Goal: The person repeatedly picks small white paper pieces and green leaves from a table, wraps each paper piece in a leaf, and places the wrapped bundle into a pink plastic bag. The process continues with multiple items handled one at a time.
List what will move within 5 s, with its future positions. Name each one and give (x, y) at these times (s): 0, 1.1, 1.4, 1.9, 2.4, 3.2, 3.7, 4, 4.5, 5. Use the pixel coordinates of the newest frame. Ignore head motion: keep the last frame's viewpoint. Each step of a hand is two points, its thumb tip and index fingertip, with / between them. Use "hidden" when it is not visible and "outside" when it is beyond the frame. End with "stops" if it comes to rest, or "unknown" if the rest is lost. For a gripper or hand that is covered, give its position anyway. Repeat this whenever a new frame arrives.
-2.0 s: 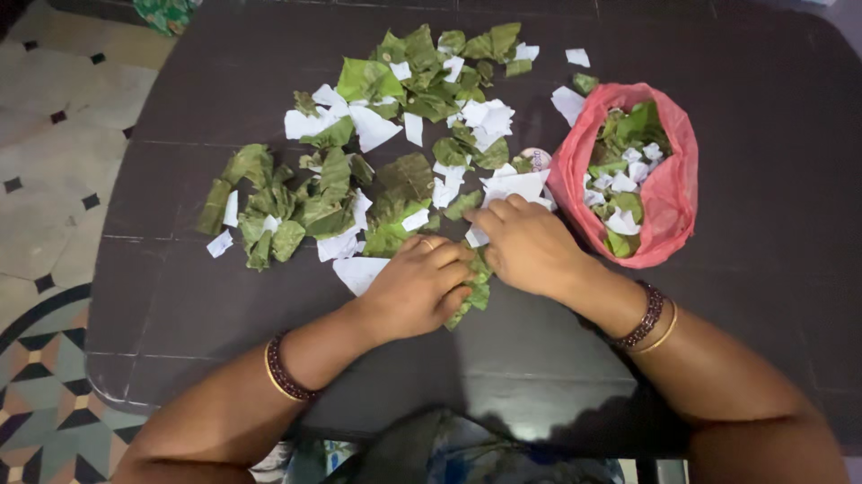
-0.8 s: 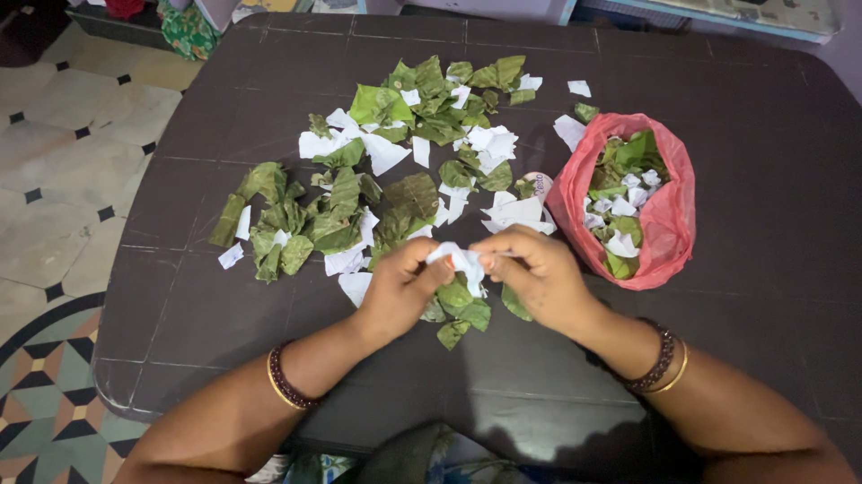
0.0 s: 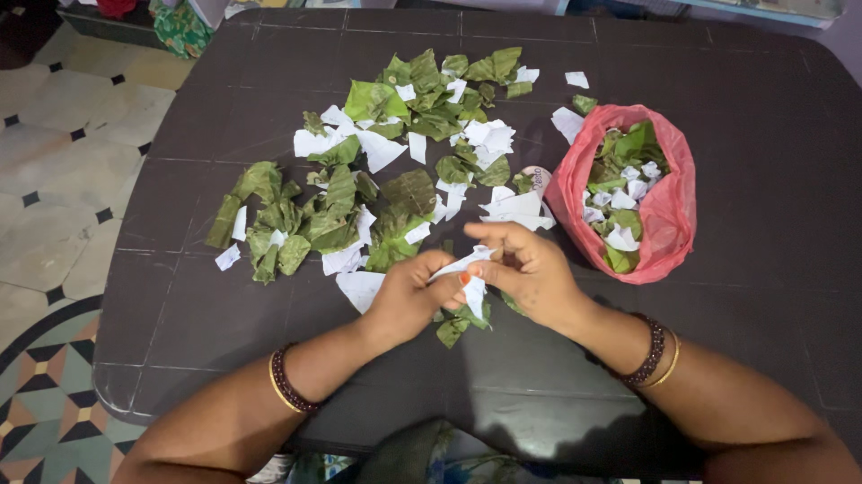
white paper scrap: (467, 274) (457, 298) (449, 306) (473, 264) (472, 272) (462, 270) (460, 283) (461, 294) (472, 278) (474, 282)
left hand: (462, 279)/(464, 282) (448, 270)/(457, 248) (460, 280)/(454, 267) (461, 277)/(466, 259) (459, 287)/(466, 255) (451, 270)/(444, 259) (443, 272)/(438, 265) (451, 284)/(462, 273) (465, 278)/(475, 284) (456, 274)/(468, 277)
right hand: (479, 270)/(472, 239) (480, 289)/(474, 281) (474, 299)/(462, 282) (484, 261)/(488, 257) (478, 272)/(481, 266) (478, 275)/(470, 260) (477, 286)/(461, 267) (477, 298)/(462, 279) (485, 273)/(478, 266) (490, 280)/(479, 274)

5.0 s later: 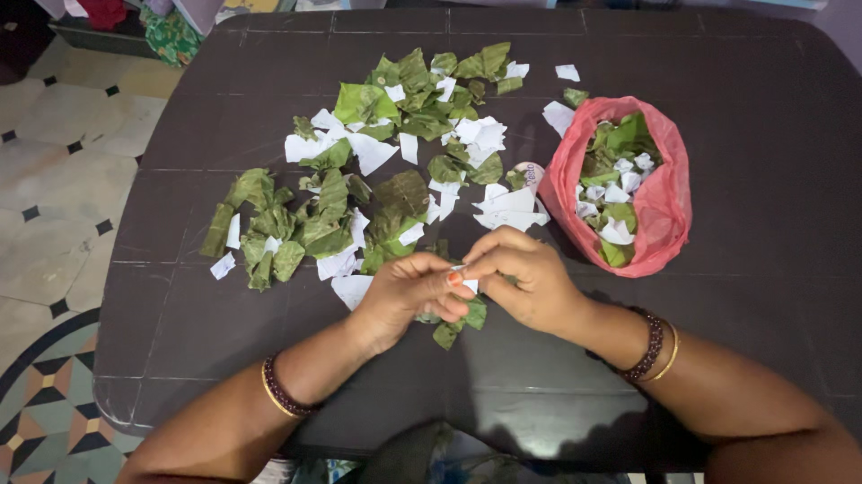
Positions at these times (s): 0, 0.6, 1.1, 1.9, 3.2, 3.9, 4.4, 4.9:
white paper scrap: (466, 281) (456, 273) (451, 264) hidden hidden hidden hidden hidden
round green leaf: (514, 298) (514, 298) (514, 298) (514, 298) (514, 298) (499, 281) (452, 282) (443, 281)
left hand: (448, 274)/(461, 276) (451, 279)/(453, 278) (443, 273)/(459, 271) (452, 275)/(464, 280) (433, 256)/(441, 243) (439, 266)/(446, 249) (467, 303)/(456, 269) (447, 278)/(451, 280)
right hand: (482, 278)/(470, 272) (466, 272)/(471, 267) (477, 284)/(462, 267) (473, 286)/(465, 276) (610, 176)/(604, 163) (513, 287)/(508, 270) (467, 276)/(482, 270) (459, 295)/(447, 264)

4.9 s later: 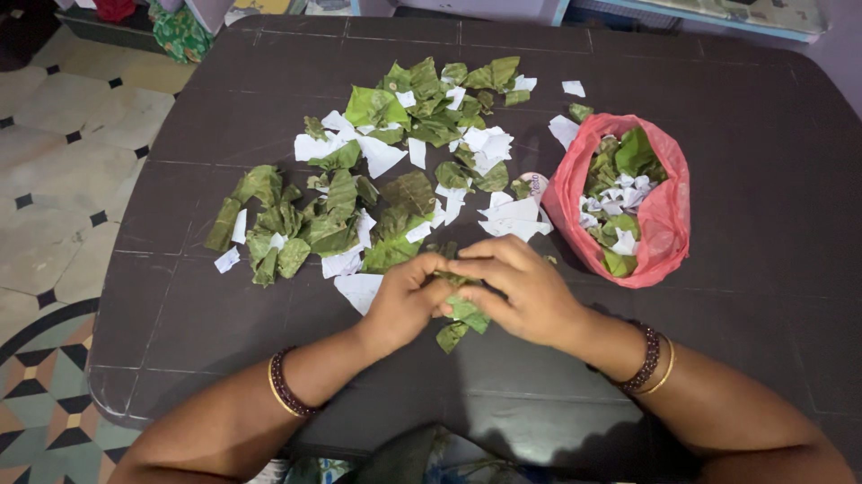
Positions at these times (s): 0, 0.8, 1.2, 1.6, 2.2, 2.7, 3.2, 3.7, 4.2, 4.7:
round green leaf: (454, 280) (466, 265) (460, 268) (461, 277) (466, 272) (462, 281) (468, 288) (460, 272) (464, 280) hidden
left hand: (453, 280)/(456, 282) (454, 280)/(455, 279) (459, 281)/(464, 262) (448, 273)/(456, 260) (459, 283)/(464, 274) (448, 275)/(450, 280) (465, 295)/(464, 295) (461, 287)/(469, 281) (456, 283)/(462, 285) (461, 284)/(467, 265)
right hand: (467, 296)/(456, 265) (480, 267)/(472, 249) (481, 272)/(477, 261) (477, 288)/(474, 273) (477, 274)/(471, 260) (477, 285)/(457, 265) (476, 289)/(467, 279) (475, 284)/(474, 274) (473, 292)/(460, 266) (571, 201)/(573, 191)

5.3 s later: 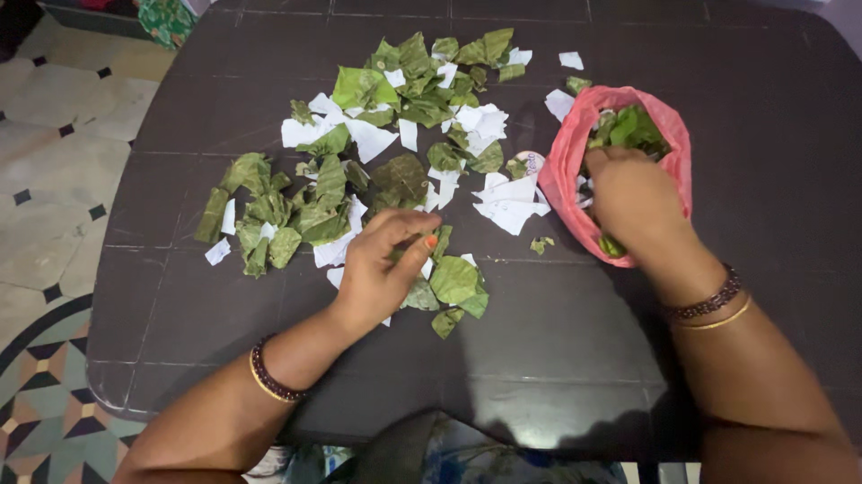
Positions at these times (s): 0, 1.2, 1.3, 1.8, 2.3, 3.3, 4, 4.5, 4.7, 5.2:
white paper scrap: (508, 215) (473, 258) (470, 261) (458, 276) (463, 260) (458, 272) (459, 261) (469, 262) (470, 260) (460, 265)
green leaf piece: (454, 280) (469, 268) (454, 266) (468, 273) (479, 279) (479, 279) hidden hidden hidden hidden
left hand: (430, 241)/(434, 221) (455, 275)/(458, 241) (460, 278)/(460, 237) (446, 266)/(457, 270) (454, 263)/(461, 265) (453, 264)/(457, 264) (447, 259)/(453, 247) (451, 289)/(463, 264) (447, 295)/(463, 259) (459, 271)/(457, 266)
right hand: (606, 202)/(600, 171) (486, 258)/(474, 245) (485, 259)/(471, 252) (480, 277)/(458, 267) (476, 259)/(466, 239) (475, 263)/(469, 255) (470, 266)/(467, 243) (473, 259)/(463, 256) (485, 259)/(462, 251) (469, 267)/(469, 256)

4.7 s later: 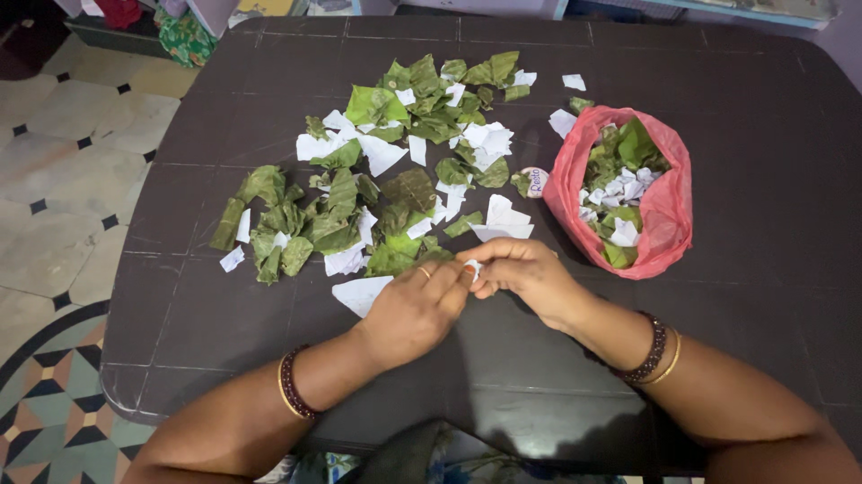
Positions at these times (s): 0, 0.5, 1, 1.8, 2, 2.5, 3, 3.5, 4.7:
white paper scrap: (473, 270) (463, 274) (457, 277) (465, 270) (466, 271) (466, 275) (467, 278) hidden hidden
left hand: (450, 303)/(466, 268) (461, 281)/(460, 276) (451, 275)/(454, 268) (456, 275)/(463, 274) (448, 268)/(456, 264) (456, 283)/(466, 278) (453, 280)/(461, 280) (472, 321)/(487, 279) (449, 271)/(446, 263)
right hand: (487, 270)/(465, 261) (472, 277)/(472, 266) (472, 289)/(464, 276) (476, 277)/(476, 263) (472, 278)/(464, 267) (475, 295)/(469, 279) (469, 290)/(467, 268) (610, 179)/(616, 174) (465, 299)/(465, 266)

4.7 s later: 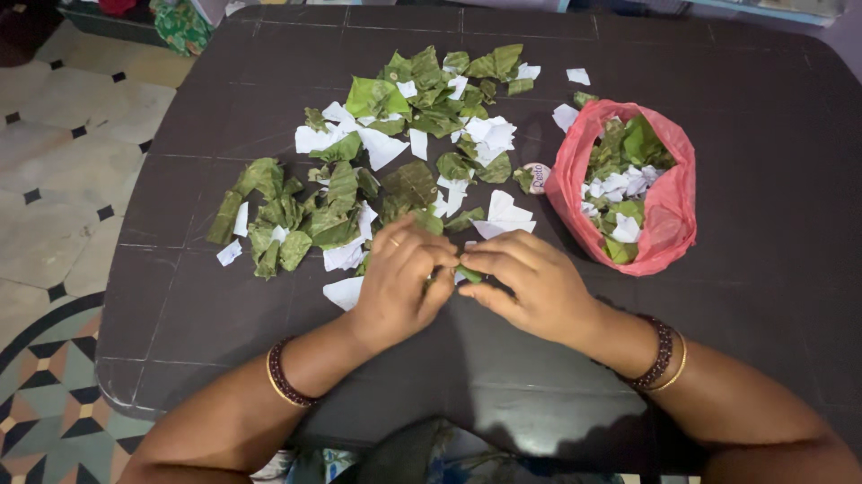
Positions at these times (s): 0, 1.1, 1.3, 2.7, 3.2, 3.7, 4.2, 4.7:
green leaf piece: (470, 273) (456, 267) (454, 263) (478, 269) (461, 261) (464, 264) hidden hidden
small green leaf: hidden (434, 305) (434, 305) (434, 305) (434, 305) (434, 305) (440, 299) (459, 259)
left hand: (453, 266)/(451, 258) (449, 281)/(464, 265) (443, 258)/(462, 254) (465, 278)/(469, 278) (451, 267)/(463, 256) (452, 269)/(461, 274) (441, 334)/(444, 291) (444, 272)/(444, 260)
right hand: (469, 294)/(469, 261) (474, 292)/(459, 264) (481, 284)/(470, 269) (480, 274)/(477, 260) (483, 281)/(464, 246) (477, 271)/(469, 258) (619, 169)/(626, 155) (616, 183)/(616, 179)

